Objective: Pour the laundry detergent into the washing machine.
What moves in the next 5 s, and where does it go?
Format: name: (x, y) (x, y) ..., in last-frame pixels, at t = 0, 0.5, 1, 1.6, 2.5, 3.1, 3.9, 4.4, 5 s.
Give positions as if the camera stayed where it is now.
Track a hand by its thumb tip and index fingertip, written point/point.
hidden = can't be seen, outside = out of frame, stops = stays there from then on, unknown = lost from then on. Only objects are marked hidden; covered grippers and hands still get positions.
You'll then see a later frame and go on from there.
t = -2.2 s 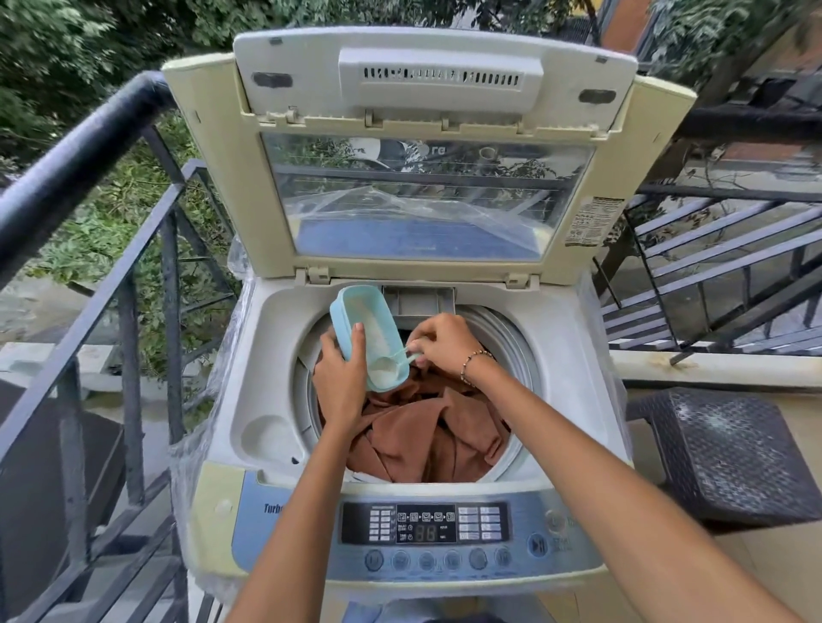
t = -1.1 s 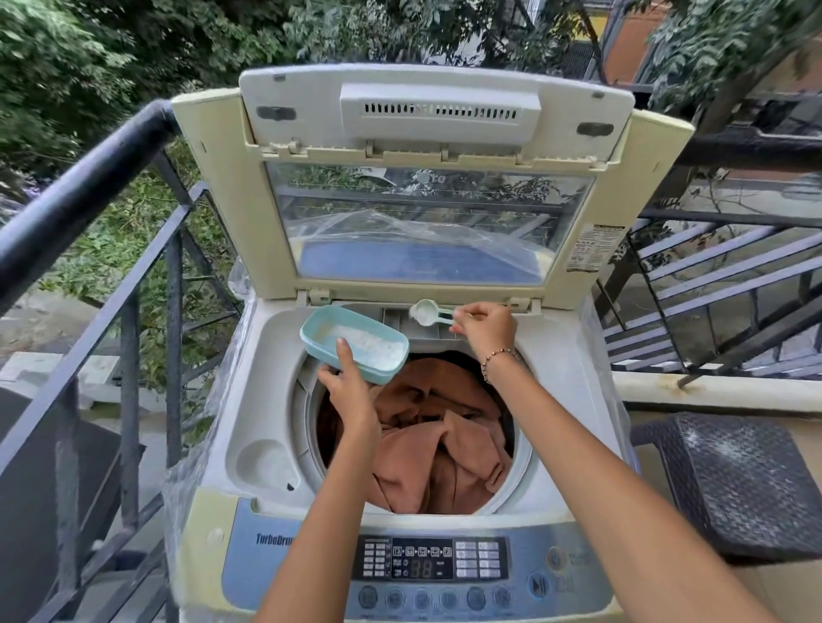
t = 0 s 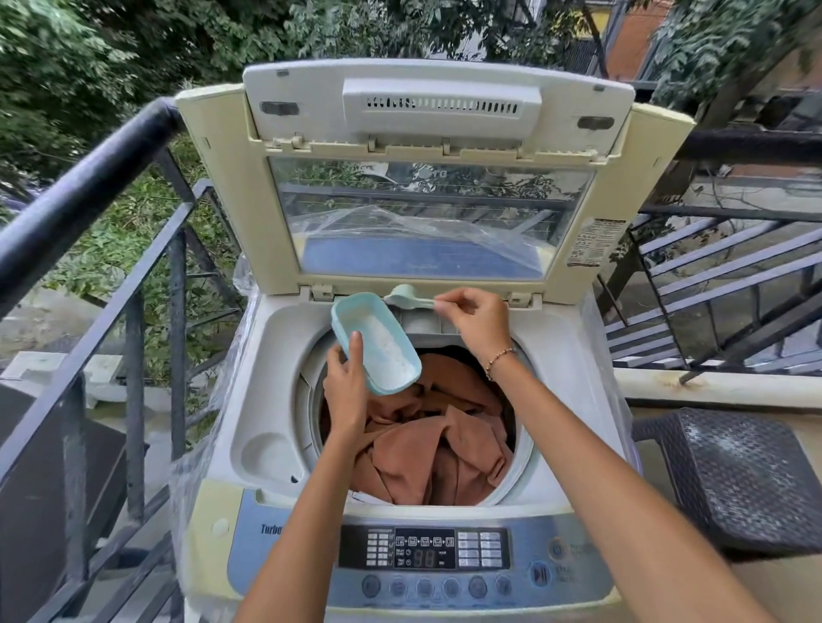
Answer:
light blue detergent tub: (376, 342) (371, 342) (362, 335) (357, 329) (354, 339) (366, 351) (437, 355) (645, 342) (812, 430)
small mint green scoop: (408, 298) (381, 338) (379, 363) (386, 331) (426, 314) (412, 307) (436, 360) (641, 354) (816, 435)
left hand: (355, 335)/(357, 344) (360, 332)/(352, 339) (344, 324)/(343, 342) (335, 315)/(347, 337) (334, 335)/(341, 351) (341, 346)/(351, 358) (411, 335)/(430, 351) (635, 326)/(637, 338) (794, 427)/(798, 437)
right hand: (438, 304)/(437, 301) (409, 330)/(402, 337) (406, 345)/(405, 349) (415, 330)/(416, 331) (441, 328)/(441, 325) (436, 319)/(437, 315) (473, 353)/(476, 357) (687, 359)/(681, 354) outside

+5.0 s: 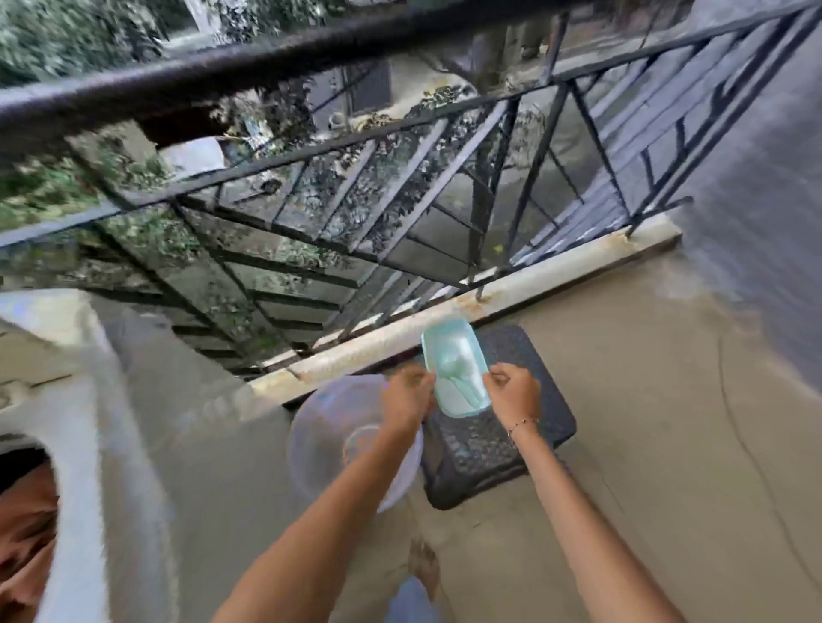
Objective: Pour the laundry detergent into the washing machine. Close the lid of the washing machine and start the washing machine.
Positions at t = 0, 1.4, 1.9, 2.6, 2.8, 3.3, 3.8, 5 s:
light blue detergent tub: (457, 367) (475, 390) stops
small mint green scoop: (457, 374) (475, 393) stops
folding washing machine lid with window: (26, 353) (26, 353) (26, 353) (26, 353) (26, 353) (26, 353) (26, 353) outside
left hand: (436, 374)/(437, 387) (350, 343)/(350, 336) outside outside outside outside outside unknown
right hand: (487, 377)/(487, 374) (379, 333)/(382, 323) outside outside outside outside outside outside

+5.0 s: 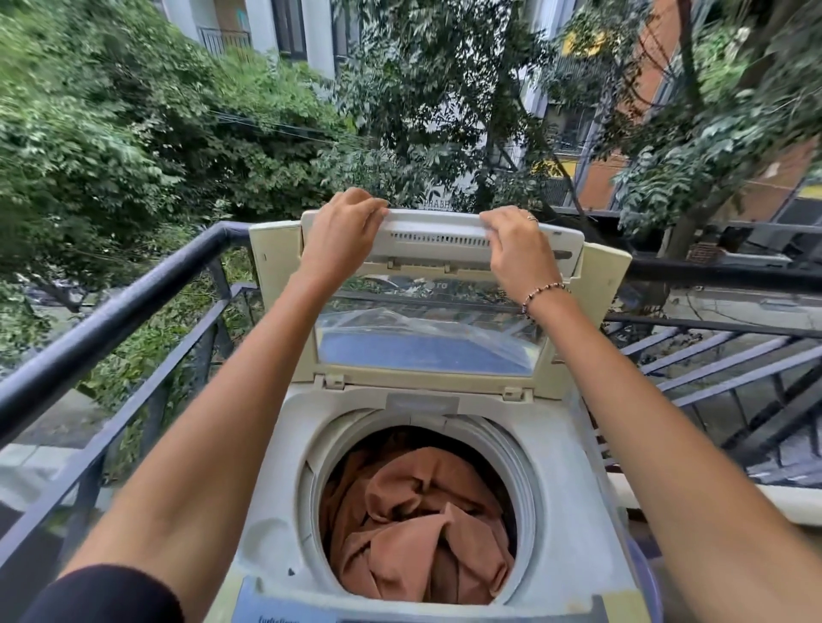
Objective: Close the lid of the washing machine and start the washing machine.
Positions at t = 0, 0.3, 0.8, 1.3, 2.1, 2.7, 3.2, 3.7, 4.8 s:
folding washing machine lid with window: (430, 315) (433, 318) (432, 333) (433, 382) (425, 462) stops
left hand: (384, 205)/(382, 197) (380, 209)/(382, 202) (397, 264)/(384, 258) (384, 417)/(399, 398) (362, 600)/(375, 583) (387, 584)/(386, 560) (389, 581)/(385, 560) (389, 587)/(389, 568) (382, 591)/(382, 572)
right hand: (497, 223)/(482, 218) (493, 221)/(487, 218) (495, 269)/(491, 260) (499, 420)/(490, 407) (478, 615)/(469, 602) (470, 604)/(461, 591) (463, 608)/(459, 586) (466, 608)/(457, 583) outside

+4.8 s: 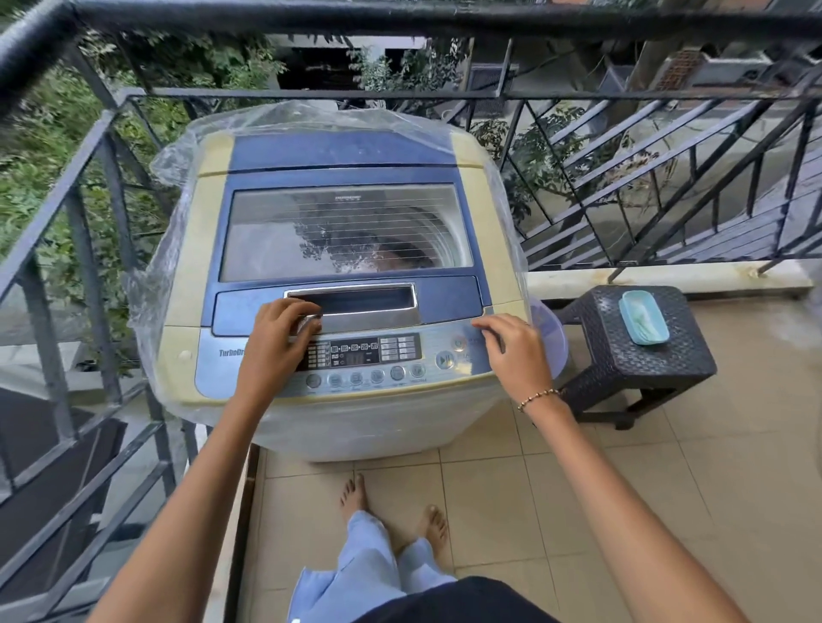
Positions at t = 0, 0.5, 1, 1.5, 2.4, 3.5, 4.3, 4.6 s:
left hand: (316, 321)/(316, 311) (286, 332)/(289, 314) (275, 336)/(281, 309) stops
right hand: (491, 330)/(477, 323) (495, 348)/(479, 334) (483, 357)/(465, 337) (480, 358)/(463, 342) (479, 353)/(464, 341) (481, 348)/(463, 341) (472, 345)/(464, 346) (478, 355)/(464, 344)

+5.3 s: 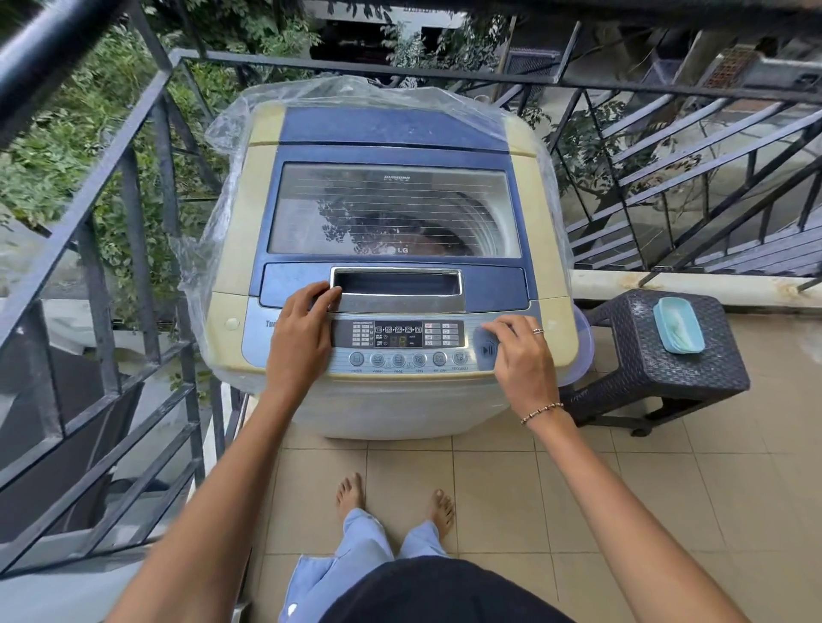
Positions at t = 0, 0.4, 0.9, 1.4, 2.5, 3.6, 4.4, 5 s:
right hand: (506, 335)/(489, 328) (445, 356)/(423, 330) (393, 387)/(383, 357) (383, 387)/(378, 359) (427, 384)/(422, 355) (509, 371)/(492, 349) stops

